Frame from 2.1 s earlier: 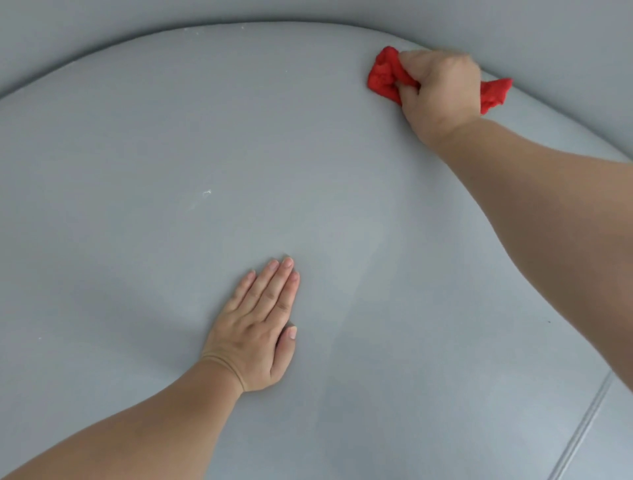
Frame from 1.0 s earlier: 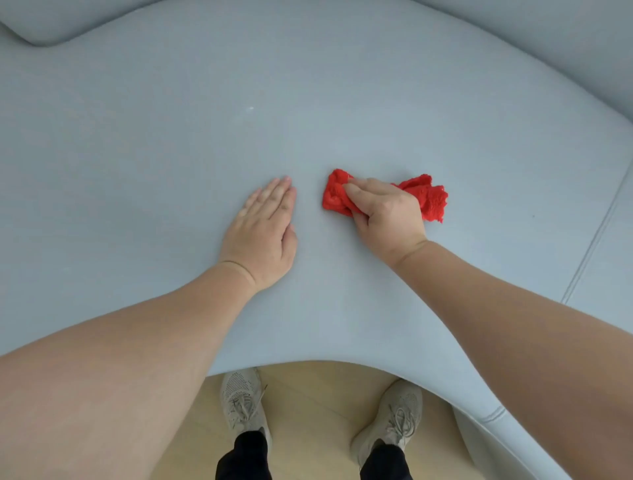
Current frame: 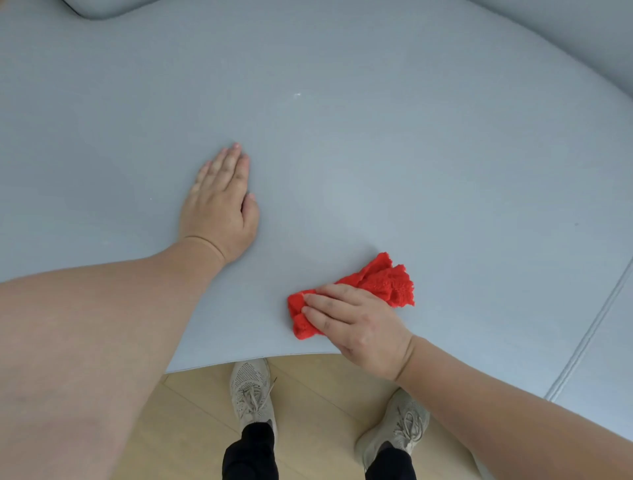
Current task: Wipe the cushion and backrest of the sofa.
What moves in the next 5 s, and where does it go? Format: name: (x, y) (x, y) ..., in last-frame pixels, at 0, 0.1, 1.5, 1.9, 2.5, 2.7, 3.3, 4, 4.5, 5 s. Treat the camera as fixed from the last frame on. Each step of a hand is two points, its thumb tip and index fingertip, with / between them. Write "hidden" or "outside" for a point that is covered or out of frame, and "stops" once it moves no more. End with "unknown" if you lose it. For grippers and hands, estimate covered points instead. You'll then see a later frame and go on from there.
red cleaning cloth: (358, 288) (357, 287) (355, 83) (362, 34) outside outside outside (318, 41) (316, 89) (313, 138)
left hand: (248, 194)/(240, 155) (248, 194)/(241, 156) (246, 194)/(242, 162) (246, 198)/(242, 163) (248, 199)/(244, 162) (248, 200)/(245, 163) (246, 199)/(243, 161) (247, 196)/(243, 162) (247, 197)/(244, 166) (182, 232)/(185, 204)
right hand: (321, 315)/(306, 304) (320, 318)/(306, 305) (341, 84)/(344, 70) (350, 35)/(354, 22) outside outside outside (280, 44)/(282, 45) (277, 97)/(277, 90) (274, 152)/(268, 142)

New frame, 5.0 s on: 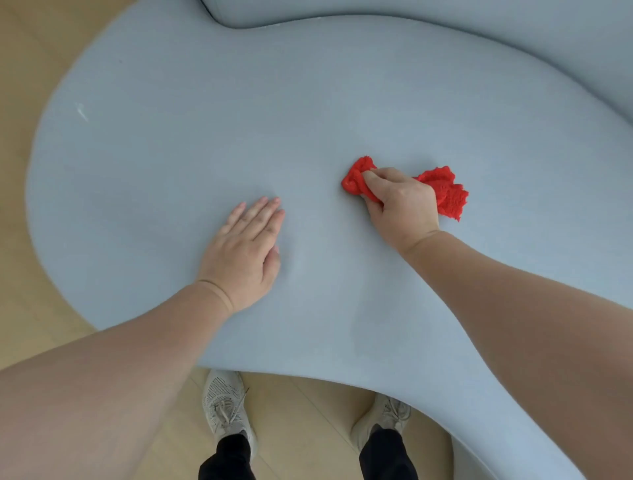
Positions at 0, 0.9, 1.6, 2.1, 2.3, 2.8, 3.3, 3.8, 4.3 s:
red cleaning cloth: (408, 186) (329, 314) (298, 222) (285, 212) (283, 203) (277, 142) (269, 79) (261, 30) (350, 15)
left hand: (270, 246)/(272, 217) (175, 278)/(175, 244) (161, 217)/(148, 177) (161, 218)/(149, 181) (163, 217)/(151, 180) (163, 217)/(153, 182) stops
right hand: (366, 189)/(361, 177) (286, 328)/(274, 317) (270, 225)/(258, 210) (291, 230)/(251, 218) (290, 213)/(248, 201) (281, 155)/(247, 134) (268, 92)/(246, 72) (266, 36)/(247, 14) (346, 16)/outside

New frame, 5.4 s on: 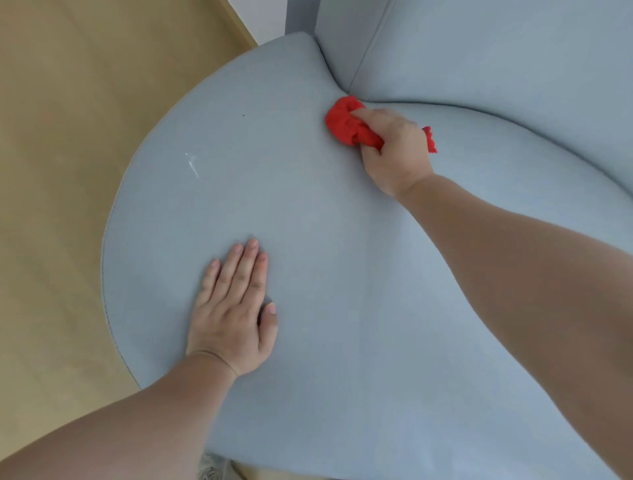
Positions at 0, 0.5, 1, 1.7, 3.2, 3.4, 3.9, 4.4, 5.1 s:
red cleaning cloth: (368, 130) (362, 150) (352, 236) (336, 400) (261, 294) (262, 277) (280, 147) (294, 54) (233, 64)
left hand: (267, 301)/(254, 254) (269, 300)/(255, 251) (270, 304)/(255, 253) (223, 351)/(208, 292) (156, 243)/(128, 200) (158, 245)/(132, 203) (158, 246)/(132, 204) stops
right hand: (373, 143)/(354, 117) (371, 170)/(347, 137) (358, 262)/(333, 228) (343, 431)/(312, 403) (283, 308)/(246, 298) (286, 293)/(251, 281) (293, 173)/(269, 149) (301, 71)/(286, 43) (245, 65)/(236, 74)

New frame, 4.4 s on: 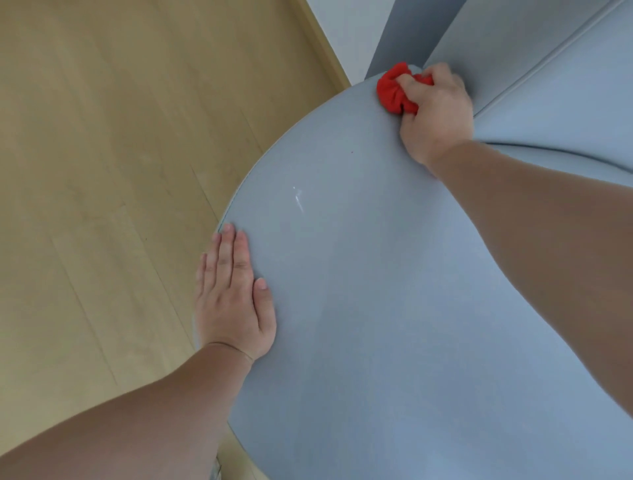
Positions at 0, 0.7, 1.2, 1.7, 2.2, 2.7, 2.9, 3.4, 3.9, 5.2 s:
red cleaning cloth: (405, 91) (343, 98) (327, 146) (311, 238) (288, 420) outside (184, 355) (260, 200) (240, 308) hidden
left hand: (256, 275)/(235, 232) (256, 275)/(236, 232) (257, 275)/(237, 230) (183, 345)/(172, 305) (145, 426)/(154, 369) outside/(179, 453) (154, 365)/(168, 322) (264, 200)/(250, 170) (244, 323)/(226, 292) unknown
right hand: (412, 109)/(398, 79) (357, 101)/(343, 107) (303, 148)/(294, 151) (286, 255)/(270, 233) (263, 443)/(239, 423) outside (253, 460)/(264, 419) (332, 378)/(324, 377) (379, 459)/outside unknown

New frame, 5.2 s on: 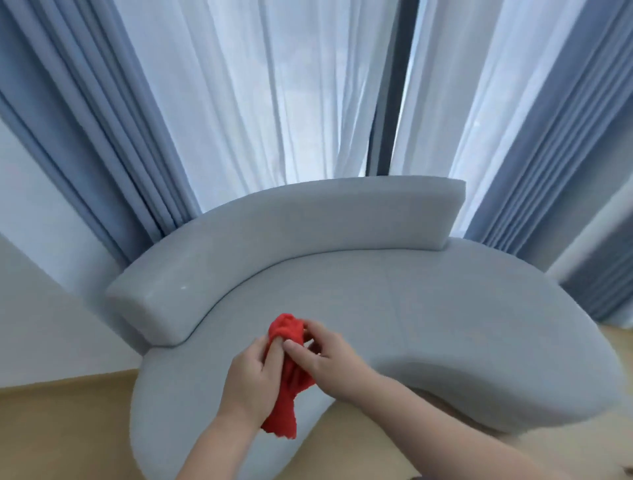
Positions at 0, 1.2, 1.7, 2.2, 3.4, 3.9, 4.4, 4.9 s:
red cleaning cloth: (288, 371) (560, 255) (509, 204) (502, 208) (469, 200) (459, 224) (460, 222) (472, 195)
left hand: (281, 335)/(294, 343) (529, 214)/(533, 238) (497, 192)/(515, 190) (497, 200)/(507, 197) (464, 189)/(460, 183) stops
right hand: (284, 345)/(282, 334) (564, 241)/(566, 235) (519, 193)/(508, 189) (505, 202)/(499, 202) (475, 191)/(471, 191) (464, 215)/(459, 218) (463, 214)/(457, 215) (474, 186)/(472, 182)

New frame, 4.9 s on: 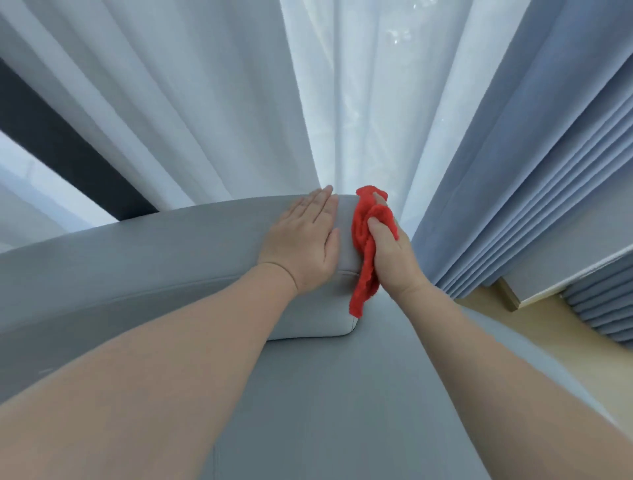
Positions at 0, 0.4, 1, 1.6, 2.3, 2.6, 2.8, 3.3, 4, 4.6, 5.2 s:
red cleaning cloth: (369, 243) (336, 234) (243, 238) (236, 239) (200, 246) (184, 250) (141, 258) (56, 279) (39, 284) outside outside
left hand: (334, 229)/(331, 196) (154, 320)/(119, 270) (131, 343)/(130, 271) (120, 342)/(125, 271) outside outside outside outside outside outside outside
right hand: (369, 221)/(368, 193) (301, 226)/(320, 193) (197, 245)/(234, 207) (187, 241)/(239, 196) (158, 248)/(206, 204) (141, 252)/(191, 208) (96, 263)/(149, 214) (0, 289)/(59, 234) outside/(42, 241) outside outside

